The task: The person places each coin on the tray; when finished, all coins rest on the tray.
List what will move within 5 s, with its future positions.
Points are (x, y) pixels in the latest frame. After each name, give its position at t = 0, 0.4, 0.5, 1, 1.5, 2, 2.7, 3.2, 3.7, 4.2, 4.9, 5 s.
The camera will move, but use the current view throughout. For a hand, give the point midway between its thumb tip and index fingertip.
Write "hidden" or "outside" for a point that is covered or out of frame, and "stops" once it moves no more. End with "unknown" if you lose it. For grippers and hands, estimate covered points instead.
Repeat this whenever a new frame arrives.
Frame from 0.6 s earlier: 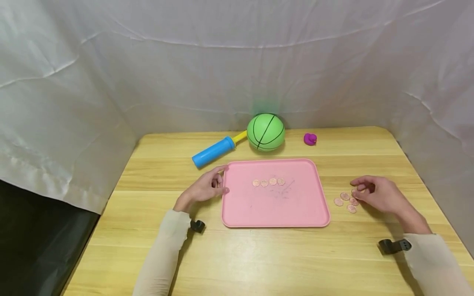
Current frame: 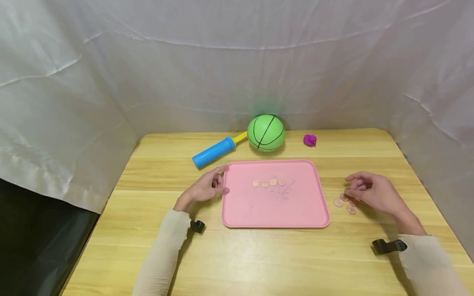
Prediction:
pinkish copper coin: (347, 192) (332, 186) (328, 185) (306, 180) (292, 180) stops
right hand: (347, 187) (333, 182) (328, 181) (306, 179) (292, 179) (290, 180) (313, 173) (328, 179) (333, 193) (334, 198) stops

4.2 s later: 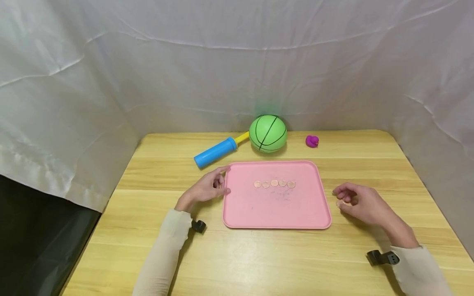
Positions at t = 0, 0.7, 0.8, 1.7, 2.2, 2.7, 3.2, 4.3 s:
pinkish copper coin: (340, 204) (340, 204) (340, 204) (335, 202) (333, 201) (313, 193) (281, 188) (258, 192)
right hand: (336, 200) (336, 201) (336, 201) (336, 204) (332, 202) (312, 192) (280, 186) (260, 189)

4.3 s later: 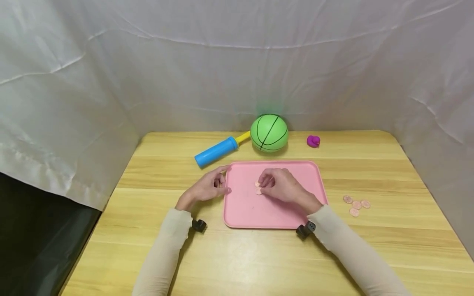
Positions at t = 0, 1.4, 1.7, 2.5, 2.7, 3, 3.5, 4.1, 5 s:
pinkish copper coin: (347, 199) (347, 199) (347, 199) (347, 199) (347, 199) (348, 199) (348, 198) (343, 195) (305, 192)
right hand: (261, 188) (331, 180) (341, 186) (347, 200) (347, 200) (349, 199) (350, 202) (342, 197) (307, 194)

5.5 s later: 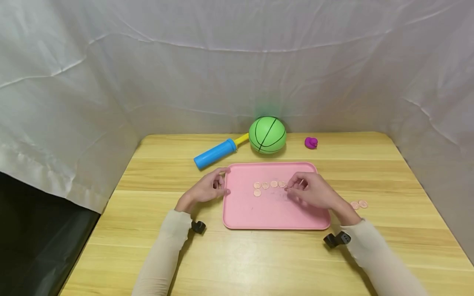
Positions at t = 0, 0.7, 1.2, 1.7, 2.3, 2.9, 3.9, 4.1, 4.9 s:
pinkish copper coin: (287, 189) (267, 192) stops
right hand: (290, 192) (271, 193) (271, 191) (288, 186) (311, 184) (347, 185) (361, 199) (360, 200) (357, 198)

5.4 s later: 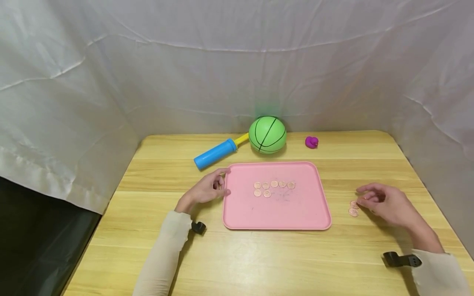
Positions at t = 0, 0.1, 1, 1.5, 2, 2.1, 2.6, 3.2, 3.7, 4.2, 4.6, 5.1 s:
pinkish copper coin: (361, 200) (358, 198) (337, 194) (328, 191) (311, 188) (307, 188) (292, 191) (279, 192) stops
right hand: (358, 197) (357, 196) (337, 193) (327, 190) (311, 188) (308, 188) (292, 191) (280, 190) (279, 189) (291, 184) (308, 182) (330, 181)

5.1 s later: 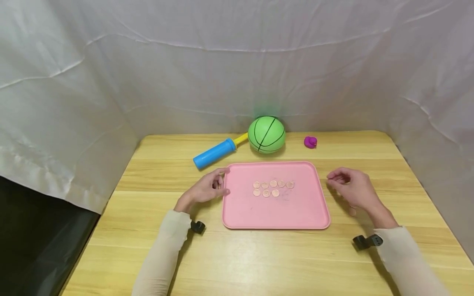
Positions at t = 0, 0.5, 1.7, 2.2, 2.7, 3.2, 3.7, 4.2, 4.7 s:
right hand: (329, 181) (345, 188) (350, 201) stops

